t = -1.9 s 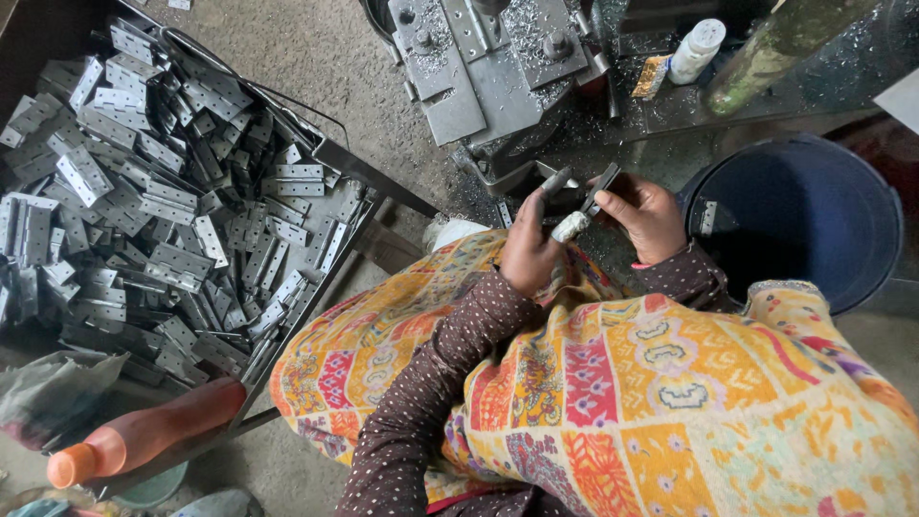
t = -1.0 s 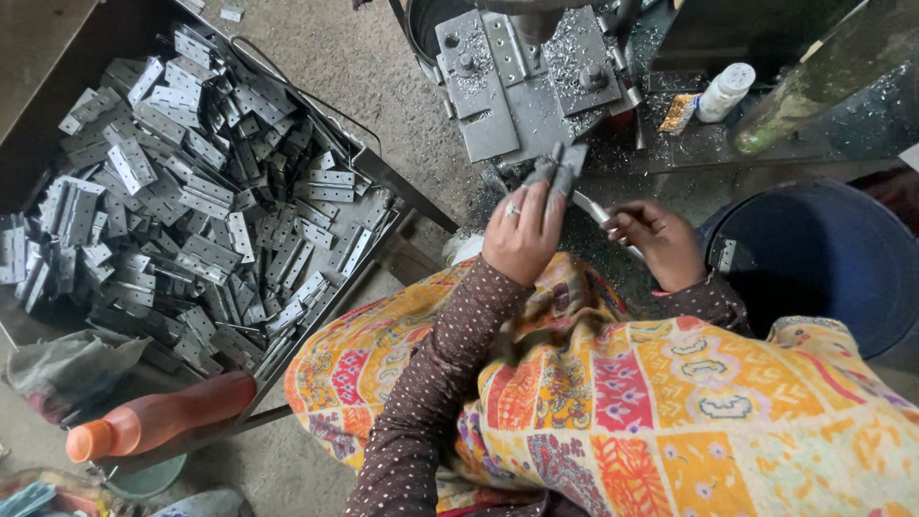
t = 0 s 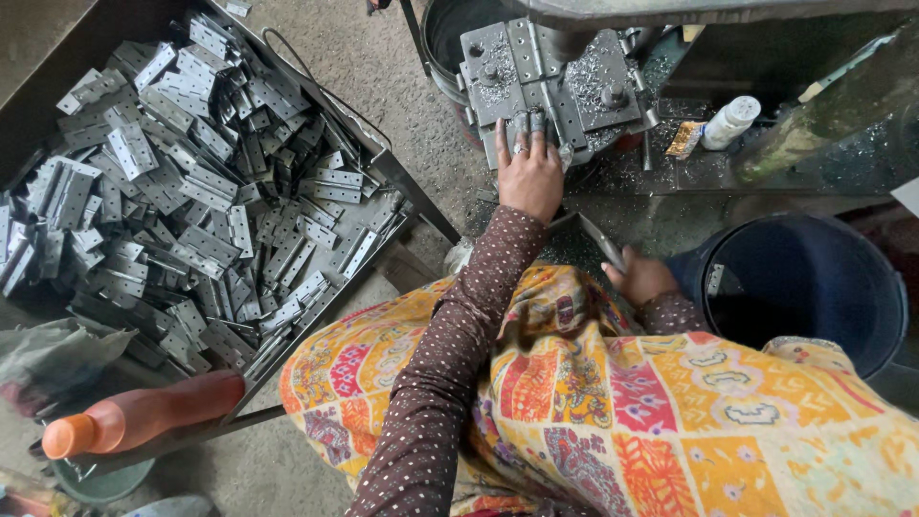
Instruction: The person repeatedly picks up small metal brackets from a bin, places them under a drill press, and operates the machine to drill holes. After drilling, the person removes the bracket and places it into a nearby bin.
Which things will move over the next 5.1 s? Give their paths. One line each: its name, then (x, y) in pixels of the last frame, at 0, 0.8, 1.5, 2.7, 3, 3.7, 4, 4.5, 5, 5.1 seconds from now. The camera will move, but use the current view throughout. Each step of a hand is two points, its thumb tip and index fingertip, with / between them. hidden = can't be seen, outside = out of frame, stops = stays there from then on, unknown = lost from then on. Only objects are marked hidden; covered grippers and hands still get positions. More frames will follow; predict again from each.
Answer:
steel hinge with holes: (546, 115) (544, 92) (539, 65) (574, 158) (565, 126) (553, 132) (549, 114) (546, 103) (549, 90) (547, 89)
left hand: (549, 152)/(542, 141) (539, 140)/(536, 123) (534, 132)/(534, 118) (560, 185)/(563, 167) (556, 150)/(549, 136) (562, 172)/(553, 141) (552, 154)/(548, 128) (551, 150)/(548, 125) stops

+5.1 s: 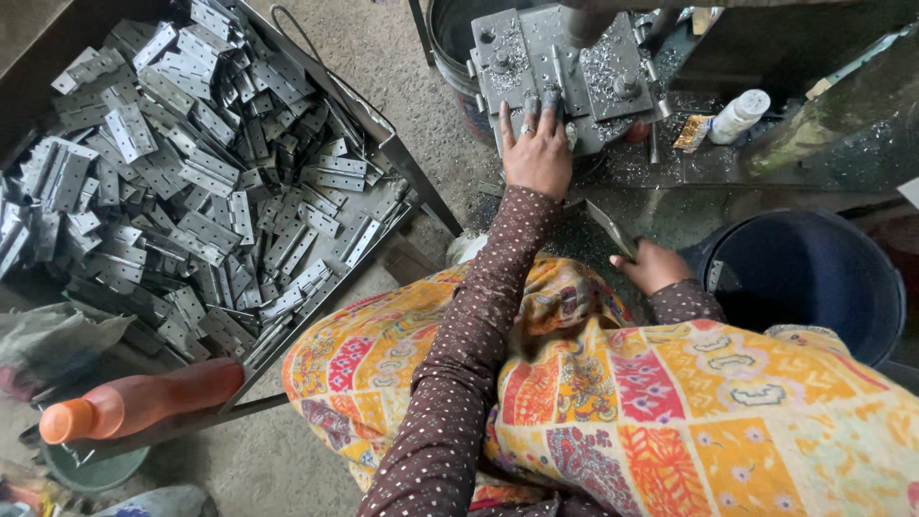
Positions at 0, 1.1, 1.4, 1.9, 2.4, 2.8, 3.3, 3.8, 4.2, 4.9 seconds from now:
steel hinge with holes: (556, 78) (535, 27) (554, 33) stops
steel hinge with holes: hidden hidden hidden hidden hidden hidden hidden (303, 215) (439, 146) (553, 113)
bent metal drill press lever: (609, 227) (604, 224) (598, 226) (575, 241) (577, 237) (579, 237) (574, 237) (587, 221) (630, 224) (664, 222)
left hand: (558, 133)/(555, 118) (547, 109)/(546, 102) (481, 185)/(478, 152) (339, 228)/(304, 226) (328, 237)/(298, 225) (327, 240)/(289, 224) (330, 236)/(291, 216) (318, 230)/(289, 229) (430, 186)/(408, 152) (519, 158)/(530, 108)
right hand: (616, 258)/(639, 252) (613, 255)/(632, 254) (633, 245)/(668, 244) (636, 253)/(672, 257) (642, 253)/(679, 265) (642, 254)/(677, 261) (637, 256)/(670, 263) (635, 242)/(664, 242) stops

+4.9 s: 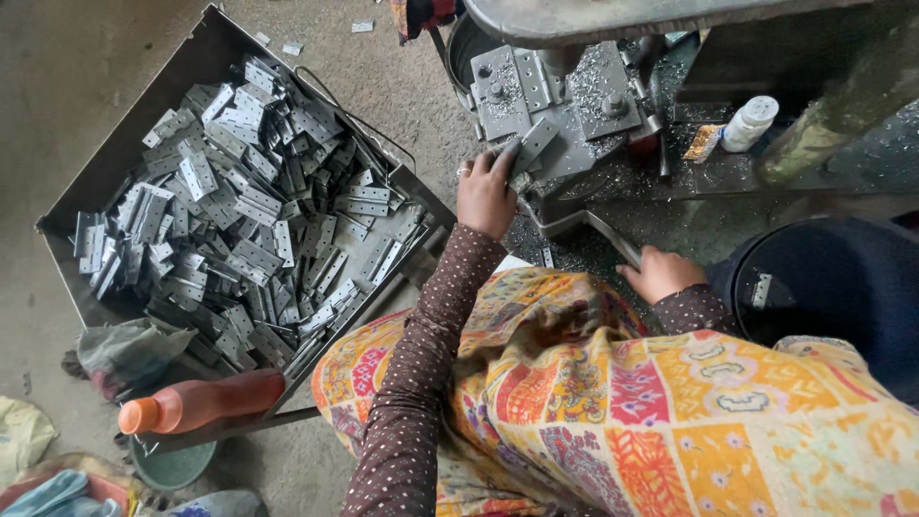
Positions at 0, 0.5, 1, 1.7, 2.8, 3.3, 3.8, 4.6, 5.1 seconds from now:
steel hinge with holes: (531, 146) (528, 151) (627, 238) (610, 235) (565, 177) (557, 146) (559, 132) (555, 125) (552, 97)
bent metal drill press lever: (612, 237) (613, 228) (624, 219) (624, 219) (601, 234) (595, 232) (600, 250) (595, 254) (602, 251)
left hand: (505, 185)/(511, 143) (514, 192)/(500, 152) (593, 269)/(596, 232) (588, 283)/(614, 256) (583, 192)/(578, 162) (559, 182)/(552, 157) (558, 176)/(552, 162) (552, 162)/(552, 147) (553, 155)/(550, 143)
right hand: (620, 268)/(649, 265) (611, 254)/(633, 219) (642, 236)/(636, 224) (647, 243)/(639, 250) (621, 265)/(644, 249) (623, 272)/(647, 256) (619, 284)/(638, 283) stops

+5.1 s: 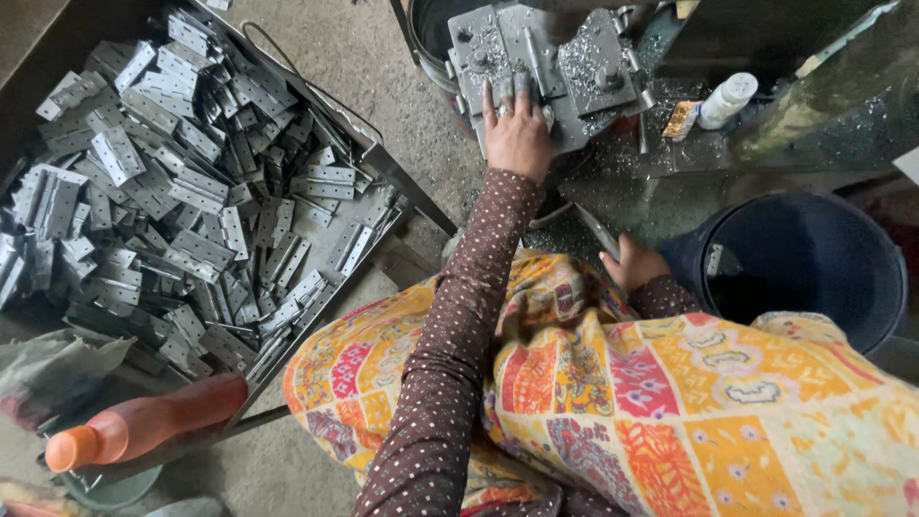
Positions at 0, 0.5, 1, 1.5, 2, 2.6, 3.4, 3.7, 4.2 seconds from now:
steel hinge with holes: (534, 65) (529, 59) (553, 109) (548, 106) (553, 132) (542, 107) (540, 89) (542, 91) (540, 69)
left hand: (538, 129)/(532, 116) (531, 110)/(532, 91) (563, 155)/(555, 126) (554, 124)/(552, 114) (558, 175)/(537, 131) (550, 133)/(542, 99) (539, 121)/(539, 96) (545, 138)/(538, 112) (542, 130)/(540, 119)
right hand: (601, 261)/(619, 256) (599, 260)/(616, 251) (608, 247)/(638, 240) (609, 247)/(634, 240) (610, 246)/(637, 241) (612, 254)/(639, 247) (606, 256)/(629, 251) stops

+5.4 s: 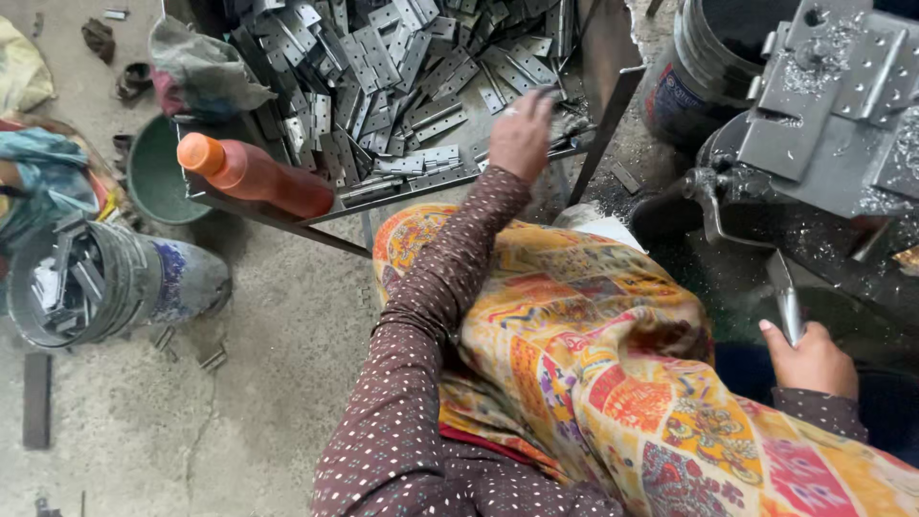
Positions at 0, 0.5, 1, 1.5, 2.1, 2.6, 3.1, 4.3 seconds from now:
steel hinge with holes: hidden (459, 107) (474, 110) (484, 103) (734, 142) (839, 185) (833, 156) (851, 132)
bent metal drill press lever: (784, 290) (796, 299) (799, 303) (798, 304) (768, 292) (774, 288) (751, 296) (750, 292)
left hand: (541, 117)/(547, 91) (449, 108)/(449, 99) (466, 122)/(457, 93) (488, 123)/(462, 98) (699, 166)/(710, 120) (787, 226)/(823, 185) (806, 191)/(804, 174) (806, 174)/(810, 159)
right hand: (765, 323)/(799, 345) (776, 332)/(806, 354) (778, 334)/(808, 355) (777, 333)/(805, 346) (751, 321)/(779, 337) (753, 319)/(786, 333) (737, 328)/(756, 343) (732, 325)/(756, 338)

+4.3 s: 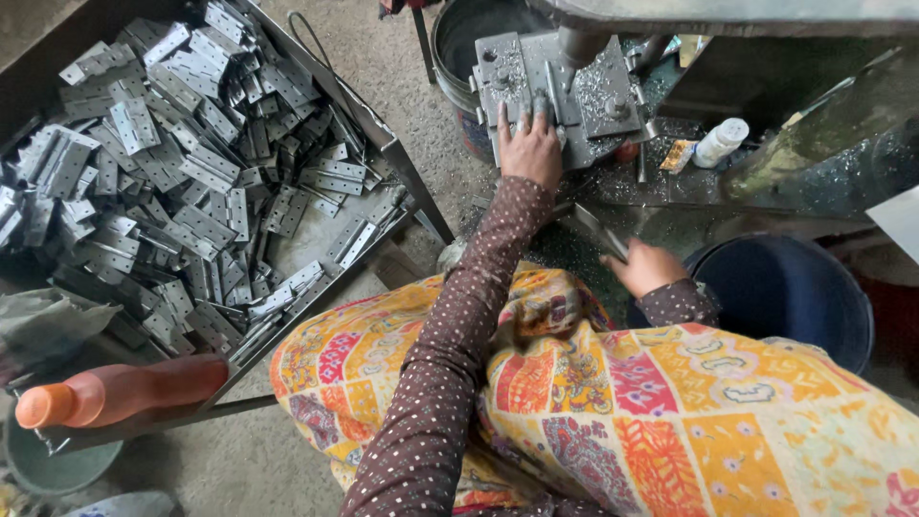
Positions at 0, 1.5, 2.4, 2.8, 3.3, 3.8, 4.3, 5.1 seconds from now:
steel hinge with holes: (553, 95) (571, 146) (554, 126) (558, 115) (553, 109) (551, 95) (552, 80) (542, 55)
left hand: (548, 138)/(547, 125) (561, 180)/(560, 158) (547, 160)/(541, 128) (559, 152)/(556, 134) (556, 150)/(553, 134) (555, 144)/(553, 128) (548, 131)/(546, 109) (552, 132)/(553, 122)

